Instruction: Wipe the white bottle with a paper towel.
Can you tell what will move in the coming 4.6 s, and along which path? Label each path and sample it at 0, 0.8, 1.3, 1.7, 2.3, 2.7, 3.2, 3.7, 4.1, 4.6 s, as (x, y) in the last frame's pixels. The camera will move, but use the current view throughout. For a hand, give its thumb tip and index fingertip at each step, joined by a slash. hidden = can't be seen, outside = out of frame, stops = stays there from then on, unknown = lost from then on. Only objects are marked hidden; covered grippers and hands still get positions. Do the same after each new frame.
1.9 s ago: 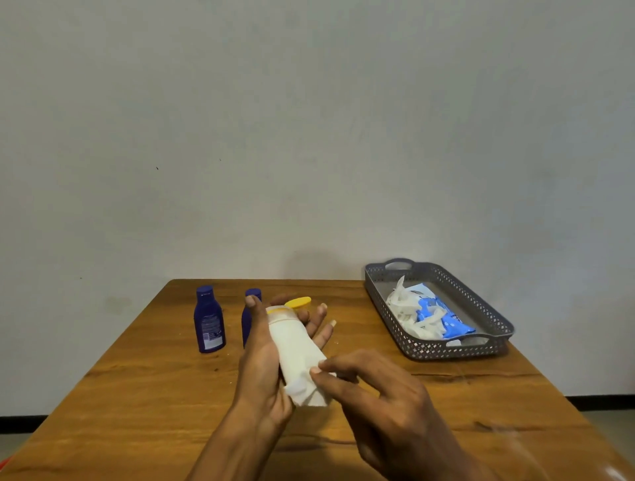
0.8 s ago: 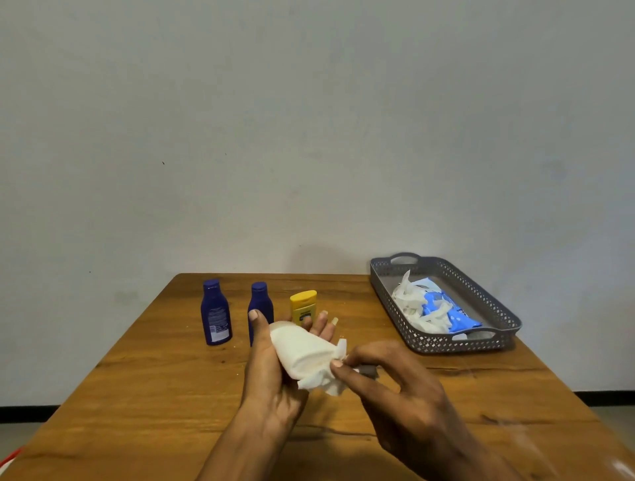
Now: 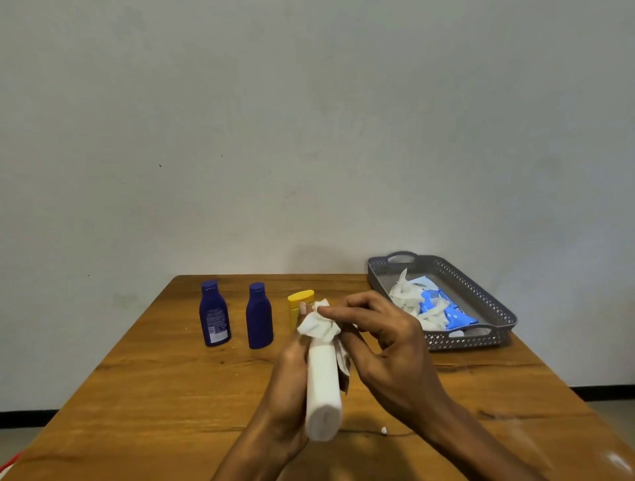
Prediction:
white plastic bottle: (323, 382) (318, 355) (325, 360) (326, 353) (330, 357) (320, 347) (299, 333) (291, 322) (301, 312) (308, 305)
white paper towel: (322, 327) (314, 321) (314, 324) (325, 310) (341, 319) (357, 311) (332, 352) (337, 352) (344, 335) (343, 349)
left hand: (319, 315)/(349, 328) (299, 298)/(323, 281) (301, 301)/(321, 280) (301, 301)/(319, 281) (326, 323)/(327, 288) (306, 312)/(311, 285) (273, 295)/(281, 278) (260, 285)/(257, 269) (286, 293)/(256, 265) (292, 299)/(258, 265)
right hand: (342, 329)/(322, 305) (332, 325)/(321, 301) (331, 323)/(318, 300) (347, 316)/(331, 294) (360, 306)/(340, 292) (369, 303)/(353, 292) (345, 347)/(329, 324) (347, 348)/(337, 328) (333, 341)/(330, 318) (335, 352)/(328, 332)

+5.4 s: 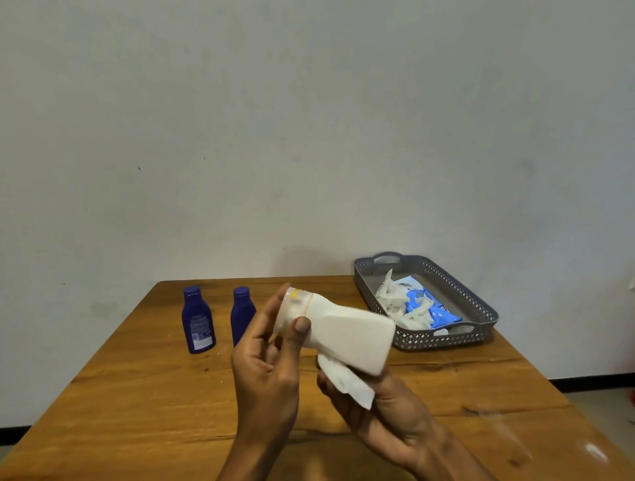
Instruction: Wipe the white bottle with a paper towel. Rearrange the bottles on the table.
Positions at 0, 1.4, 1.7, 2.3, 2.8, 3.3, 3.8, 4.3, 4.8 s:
white plastic bottle: (337, 331) (322, 352) (321, 351) (223, 367) (206, 365) stops
white paper towel: (346, 381) (401, 310) hidden hidden hidden hidden hidden hidden hidden
blue bottle with white label: (197, 320) (197, 320) (197, 320) (197, 320) (190, 318) (190, 314) (191, 308) (188, 304) (187, 303)
left hand: (303, 324)/(287, 287) (315, 350)/(290, 314) (320, 348)/(300, 317) (225, 352)/(208, 326) (214, 356)/(199, 331) (218, 363)/(202, 335) (217, 368)/(202, 344) stops
right hand: (340, 380)/(313, 346) (402, 305)/(393, 301) (340, 347)/(329, 322) (225, 300)/(217, 295) (189, 307)/(174, 281) (191, 307)/(182, 289) (190, 300)/(181, 279) (184, 297)/(180, 274) (191, 287)/(181, 274)

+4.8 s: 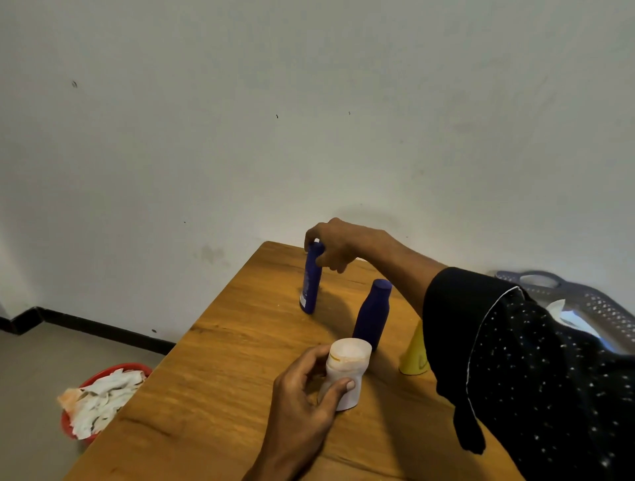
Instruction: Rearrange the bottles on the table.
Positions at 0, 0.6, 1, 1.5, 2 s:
blue bottle with white label: (312, 279) (321, 272) (326, 272) (335, 255) (336, 252)
left hand: (352, 380)/(341, 346) (354, 380)/(342, 344) (354, 381)/(345, 347) (361, 390)/(353, 352) (358, 395)/(352, 351)
right hand: (318, 262)/(307, 243) (311, 252)/(330, 242) (333, 251)/(322, 235) (341, 237)/(331, 223) (338, 237)/(335, 221)

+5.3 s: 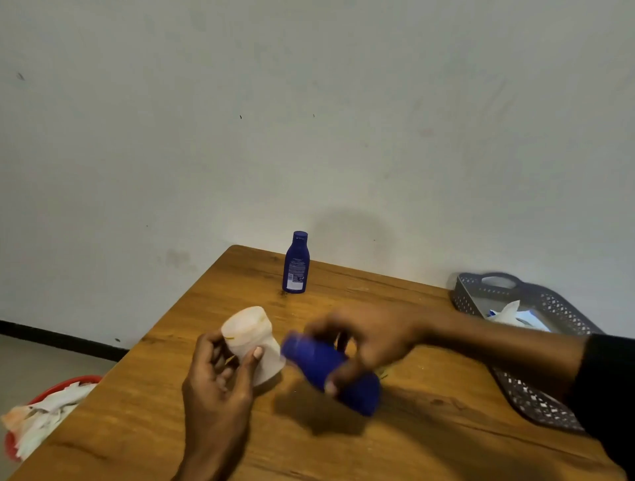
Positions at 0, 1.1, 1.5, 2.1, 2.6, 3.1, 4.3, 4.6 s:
white plastic bottle: (254, 344) (301, 347) (304, 347) (304, 348) stops
plain blue bottle: (332, 374) (333, 262) (327, 266) stops
yellow lotion bottle: (386, 347) (386, 347) (386, 347) (386, 347) (386, 347) (382, 340) (357, 275) (357, 274)
left hand: (264, 351)/(243, 324) (305, 356)/(297, 329) (310, 356)/(301, 327) (309, 356)/(299, 329) (308, 359)/(299, 331) stops
right hand: (329, 391)/(301, 363) (333, 256)/(333, 239) (325, 264)/(327, 244) (324, 267)/(327, 245) (365, 256)/(365, 253) (385, 329)/(374, 308) (356, 265)/(354, 244) (355, 267)/(355, 244)

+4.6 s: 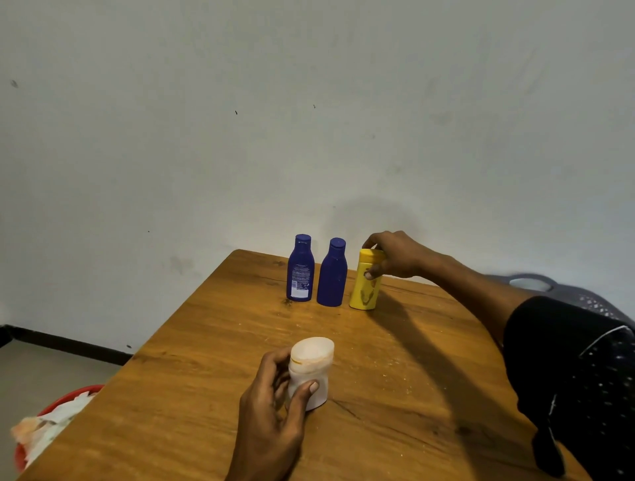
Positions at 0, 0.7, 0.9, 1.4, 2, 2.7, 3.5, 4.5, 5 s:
white plastic bottle: (311, 373) (365, 371) (406, 372) (428, 293) (412, 289) stops
left hand: (312, 387)/(302, 351) (362, 382)/(355, 347) (402, 381)/(384, 338) (423, 418)/(404, 363) (431, 427)/(407, 367) (431, 429)/(405, 365) (426, 424)/(402, 363) (419, 417)/(401, 360) (426, 418)/(384, 339)
right hand: (365, 273)/(364, 246) (368, 380)/(335, 326) (395, 362)/(380, 328) (426, 288)/(423, 263) (412, 282)/(409, 260) (404, 285)/(403, 259) (427, 301)/(437, 256) (394, 373)/(391, 361) (399, 378)/(390, 348)

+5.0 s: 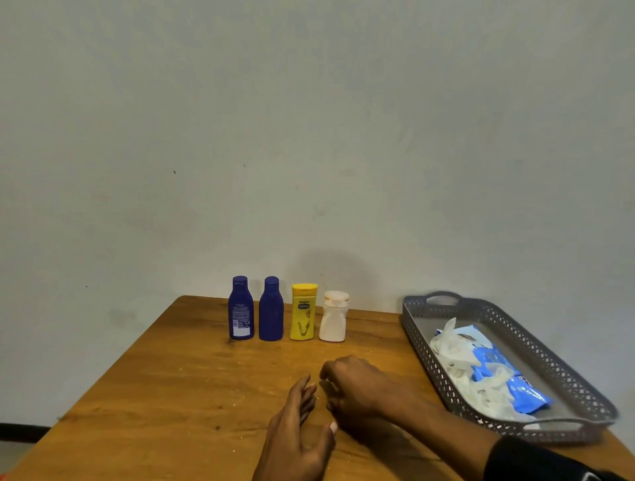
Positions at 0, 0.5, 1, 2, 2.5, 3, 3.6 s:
left hand: (343, 428)/(309, 363) (343, 426)/(299, 360) stops
right hand: (326, 398)/(320, 372) (319, 386)/(312, 357) (321, 387)/(311, 350) (330, 391)/(322, 354) (328, 387)/(320, 352) (329, 348)/(319, 323) (335, 310)/(333, 289)

